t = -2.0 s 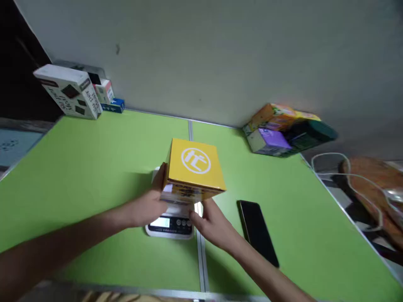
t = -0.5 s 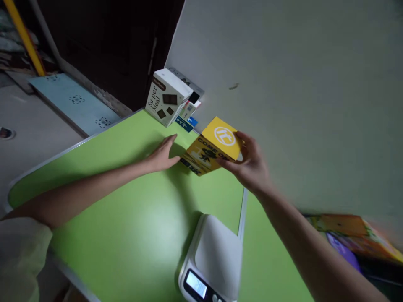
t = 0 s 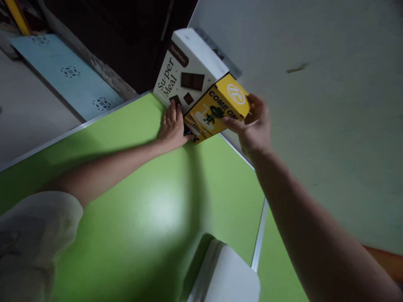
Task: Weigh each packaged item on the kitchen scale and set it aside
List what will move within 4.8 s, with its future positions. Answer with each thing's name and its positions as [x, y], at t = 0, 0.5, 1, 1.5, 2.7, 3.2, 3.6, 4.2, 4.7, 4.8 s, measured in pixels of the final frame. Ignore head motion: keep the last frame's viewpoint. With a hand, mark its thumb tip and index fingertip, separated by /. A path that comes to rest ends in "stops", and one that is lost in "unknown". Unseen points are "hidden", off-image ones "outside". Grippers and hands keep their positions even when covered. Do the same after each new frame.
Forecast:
purple tissue pack: [355, 276] [355, 276] [355, 276] [355, 276] [360, 275] outside outside outside outside outside
left hand: [193, 137]/[180, 103] [188, 126]/[182, 99] [178, 129]/[177, 103] [242, 228]/[250, 216] unknown
right hand: [221, 114]/[244, 89] [220, 116]/[243, 86] [220, 120]/[251, 94] [302, 282]/[281, 275] [364, 301]/[384, 301] outside outside outside outside outside

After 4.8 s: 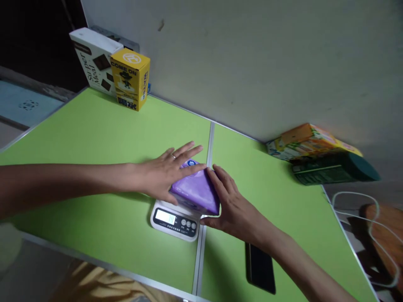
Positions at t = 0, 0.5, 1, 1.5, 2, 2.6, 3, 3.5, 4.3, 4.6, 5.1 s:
purple tissue pack: [196, 190] [181, 161] [117, 24] [104, 26] [102, 23] stops
dark green lidded tub: [334, 169] [334, 169] [334, 169] [334, 169] [334, 169] [334, 169] [334, 169] [351, 167] [317, 187] [285, 181] [208, 179]
left hand: [180, 205]/[205, 166] [167, 176]/[187, 139] [78, 27]/outside [108, 60]/[100, 26] [139, 97]/[149, 88] [271, 215]/[258, 213] [304, 187]/[305, 177] [301, 172]/[317, 157] [285, 201]/[285, 173] [247, 200]/[248, 161] [188, 202]/[188, 159]
right hand: [198, 218]/[206, 167] [190, 182]/[184, 140] [128, 52]/[129, 9] [109, 42]/[110, 21] [149, 107]/[143, 108] [272, 227]/[256, 219] [313, 193]/[321, 186] [333, 174]/[337, 166] [284, 196]/[299, 191] [245, 199]/[258, 182] [187, 207]/[193, 174]

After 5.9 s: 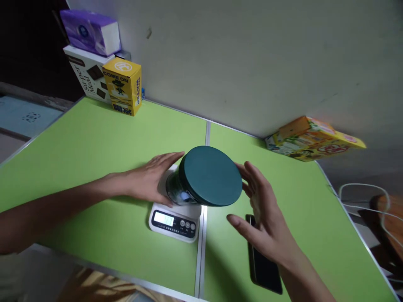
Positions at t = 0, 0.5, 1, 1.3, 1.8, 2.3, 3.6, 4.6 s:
dark green lidded tub: [203, 178] [170, 142] [78, 92] [85, 89] [86, 85] [83, 91] stops
left hand: [174, 208]/[184, 153] [165, 181]/[154, 124] [95, 110]/[61, 93] [100, 107]/[65, 90] [102, 105]/[68, 86] [110, 127]/[104, 105] [296, 156]/[288, 150] unknown
right hand: [223, 209]/[243, 162] [171, 165]/[190, 104] [119, 136]/[131, 118] [114, 135]/[126, 122] [124, 122]/[122, 107] [122, 127]/[119, 114] [294, 171]/[299, 164] [297, 165]/[298, 162]

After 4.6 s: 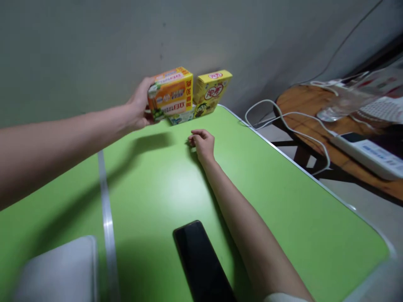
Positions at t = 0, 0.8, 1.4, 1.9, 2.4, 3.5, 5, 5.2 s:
orange soap multipack: hidden outside outside outside [5, 174] outside stops
white and yellow soap box: [181, 118] [181, 118] [181, 118] [181, 118] [181, 118] [181, 118] [184, 109] [168, 128]
right hand: [192, 137]/[191, 133] outside outside/[14, 285] outside [16, 178]/[14, 162] unknown

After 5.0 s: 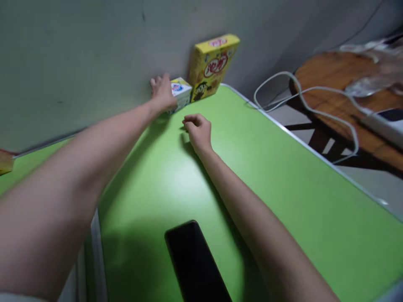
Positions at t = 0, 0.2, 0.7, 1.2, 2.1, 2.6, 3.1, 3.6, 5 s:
white and yellow soap box: [179, 91] [157, 115] outside outside outside outside outside stops
white and blue soap box: [180, 105] [180, 105] [180, 105] [180, 105] [180, 105] [180, 105] [180, 105] [180, 105] [162, 131]
left hand: [174, 102]/[168, 84] [148, 133]/[147, 105] outside outside outside [8, 189]/outside [7, 188]/outside [30, 235]/[56, 210] [148, 151]/[142, 132]
right hand: [186, 122]/[183, 118] [182, 127]/[182, 124] outside/[20, 294] outside/[21, 283] outside outside outside [72, 206]/[72, 204] [170, 136]/[174, 111]

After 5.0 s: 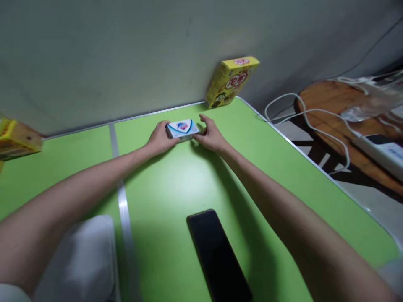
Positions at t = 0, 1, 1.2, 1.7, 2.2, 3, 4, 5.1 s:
white and blue soap box: [183, 129] [60, 261] [54, 268] [62, 248] outside outside hidden hidden
left hand: [172, 145]/[167, 127] outside/[48, 238] [10, 288]/[36, 251] [8, 241]/[30, 219] [32, 167]/[14, 148] [29, 152]/[6, 136] [197, 161]/[196, 148] unknown
right hand: [191, 135]/[196, 113] [71, 288]/[76, 244] [77, 287]/[75, 255] [67, 262]/[63, 249] outside outside [221, 142]/[213, 132] [228, 104]/[228, 99]

